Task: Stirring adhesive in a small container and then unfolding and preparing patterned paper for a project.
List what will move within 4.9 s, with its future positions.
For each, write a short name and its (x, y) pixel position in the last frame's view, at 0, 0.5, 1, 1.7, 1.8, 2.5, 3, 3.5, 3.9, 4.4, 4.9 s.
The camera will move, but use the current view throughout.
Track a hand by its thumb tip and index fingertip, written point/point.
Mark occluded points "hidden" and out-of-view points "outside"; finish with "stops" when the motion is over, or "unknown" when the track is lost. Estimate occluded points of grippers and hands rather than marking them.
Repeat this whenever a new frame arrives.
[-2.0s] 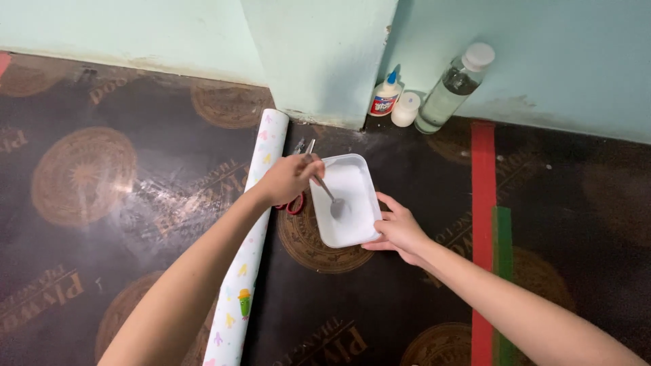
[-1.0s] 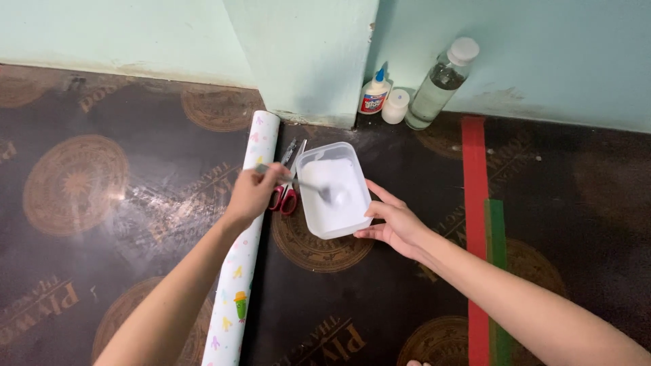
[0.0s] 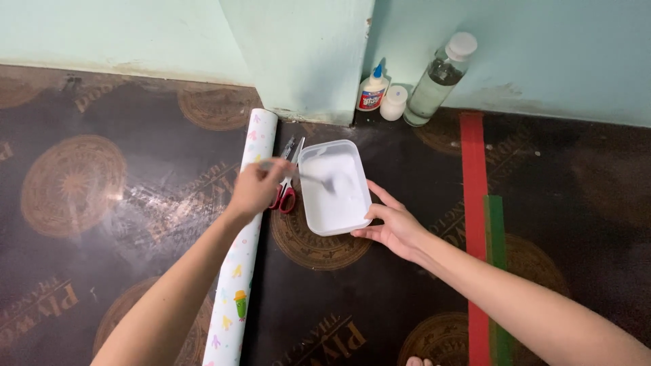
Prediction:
clear plastic container of white glue: (335, 188) (338, 186) (338, 183) (338, 182) (340, 179) (345, 176) (344, 177) (333, 190) (327, 196) (332, 190) (337, 187)
metal spoon: (306, 177) (312, 177) (305, 162) (307, 163) (306, 160) (332, 168) (334, 171) (303, 147) (294, 192) (303, 183) (335, 182)
left hand: (287, 164)/(295, 168) (294, 161)/(302, 170) (283, 153)/(295, 158) (284, 154)/(294, 155) (284, 154)/(297, 156) (329, 180)/(328, 174) (332, 184)/(329, 183) (315, 138)/(308, 141) (291, 167)/(285, 180) (287, 155)/(292, 169) (333, 175)/(326, 178)

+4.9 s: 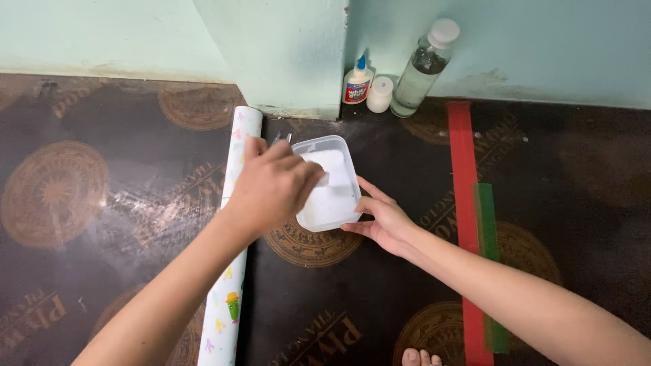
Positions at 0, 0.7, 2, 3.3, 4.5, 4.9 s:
metal spoon: (321, 179) (322, 188) (315, 188) (309, 173) (314, 194) (308, 187)
left hand: (318, 172)/(311, 175) (320, 205)/(314, 202) (311, 201)/(306, 200) (303, 187)/(297, 186) (306, 188)/(306, 189) (296, 199)/(300, 192)
right hand: (355, 207)/(356, 176) (360, 208)/(363, 179) (360, 210)/(362, 180) (360, 211)/(365, 180) (353, 224)/(359, 192) (353, 223)/(359, 192)

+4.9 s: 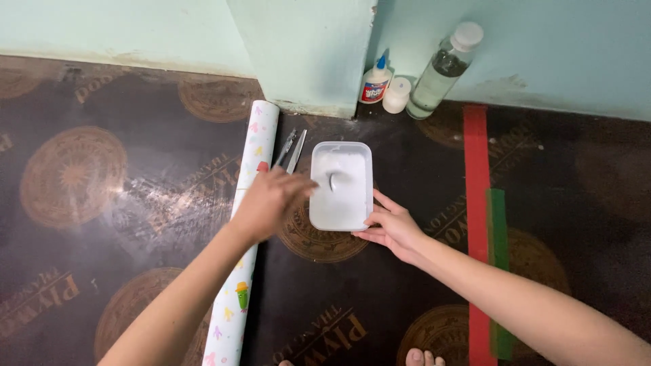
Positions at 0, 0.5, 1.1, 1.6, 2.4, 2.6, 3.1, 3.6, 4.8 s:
metal spoon: (323, 183) (333, 189) (335, 174) (306, 192) (317, 152) (314, 185) (303, 152) (321, 156) (309, 151)
left hand: (311, 194)/(315, 187) (316, 194)/(321, 191) (316, 179)/(320, 176) (286, 177)/(293, 179) (307, 155)/(314, 155) (301, 170)/(308, 176) (288, 145)/(290, 144) (307, 153)/(312, 154) (302, 155)/(301, 153)

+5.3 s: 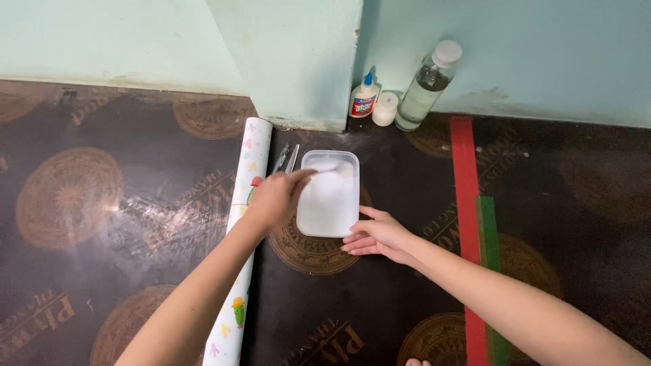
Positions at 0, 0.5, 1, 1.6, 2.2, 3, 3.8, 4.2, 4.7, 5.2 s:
metal spoon: (322, 171) (314, 165) (309, 215) (316, 175) (318, 177) (304, 196) (299, 174) (315, 184) (312, 197) (303, 159)
left hand: (309, 180)/(315, 174) (298, 172)/(306, 166) (291, 200)/(297, 204) (286, 175)/(300, 173) (299, 173)/(303, 176) (291, 184)/(296, 188) (279, 165)/(286, 172) (328, 153)/(331, 155) (291, 180)/(296, 184) (292, 157)/(297, 160)
right hand: (351, 229)/(359, 209) (351, 227)/(361, 207) (351, 226)/(363, 202) (362, 216)/(369, 199) (357, 219)/(365, 203) (357, 219)/(362, 212) (361, 210)/(363, 207) (347, 221)/(361, 202) stops

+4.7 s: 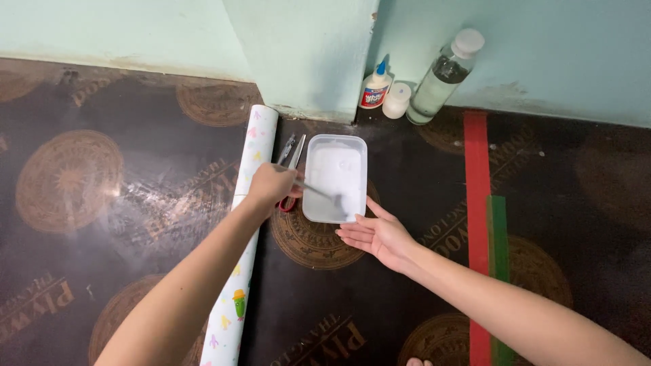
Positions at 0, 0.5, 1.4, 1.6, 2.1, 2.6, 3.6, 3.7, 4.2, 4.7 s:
clear plastic container of white glue: (335, 179) (328, 177) (319, 178) (321, 177) (318, 160) (317, 136) (322, 143) stops
metal spoon: (316, 191) (303, 152) (285, 160) (315, 169) (304, 174) (308, 160) stops
roll of patterned paper: (244, 257) (244, 257) (244, 257) (244, 257) (244, 257) (244, 257) (231, 246) (230, 250) (234, 224) (390, 241)
thin yellow rubber band: hidden hidden hidden (243, 195) (243, 195) (243, 195) (243, 195) (243, 195) (272, 198) (396, 226)
left hand: (295, 173)/(299, 177) (296, 150)/(302, 152) (286, 149)/(291, 148) (316, 187)/(322, 178) (297, 189)/(287, 171) (295, 176)/(296, 170) (268, 222)/(233, 194) (264, 224)/(233, 201) (266, 225)/(288, 218) (382, 234)/(379, 218)
right hand: (357, 215)/(367, 198) (356, 215)/(366, 198) (364, 215)/(371, 200) (357, 213)/(368, 195) (354, 200)/(363, 182) (350, 183)/(360, 169) (377, 197)/(381, 186) (378, 197)/(382, 189) (354, 186)/(337, 176) (408, 162)/(406, 163)

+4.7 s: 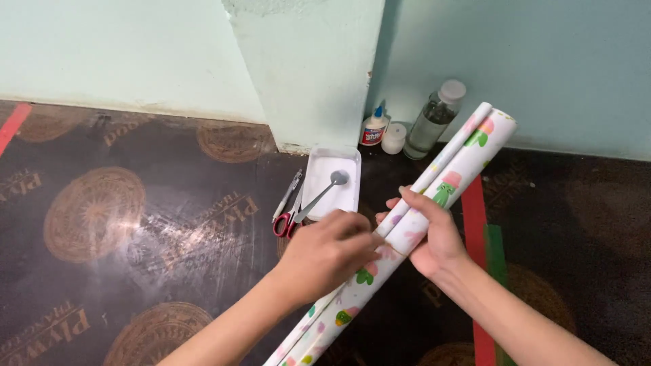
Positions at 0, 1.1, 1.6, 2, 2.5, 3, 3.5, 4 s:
roll of patterned paper: (384, 254) (383, 262) (383, 262) (384, 261) (394, 190) (380, 236) (398, 250) (418, 256)
thin yellow rubber band: (395, 249) (392, 260) (392, 262) (388, 264) (395, 183) (333, 200) (302, 204) (268, 207)
left hand: (382, 257)/(380, 242) (382, 260)/(368, 262) (380, 257)/(372, 256) (375, 268)/(367, 255) (388, 173)/(375, 199) (316, 196)/(314, 234) (274, 200)/(263, 246) (250, 191)/(227, 244)
right hand: (404, 192)/(403, 193) (393, 203)/(395, 207) (390, 202)/(394, 204) (390, 200)/(392, 204) (404, 247)/(346, 214) (407, 283)/(406, 263) (421, 288)/(395, 255) (438, 290)/(420, 267)

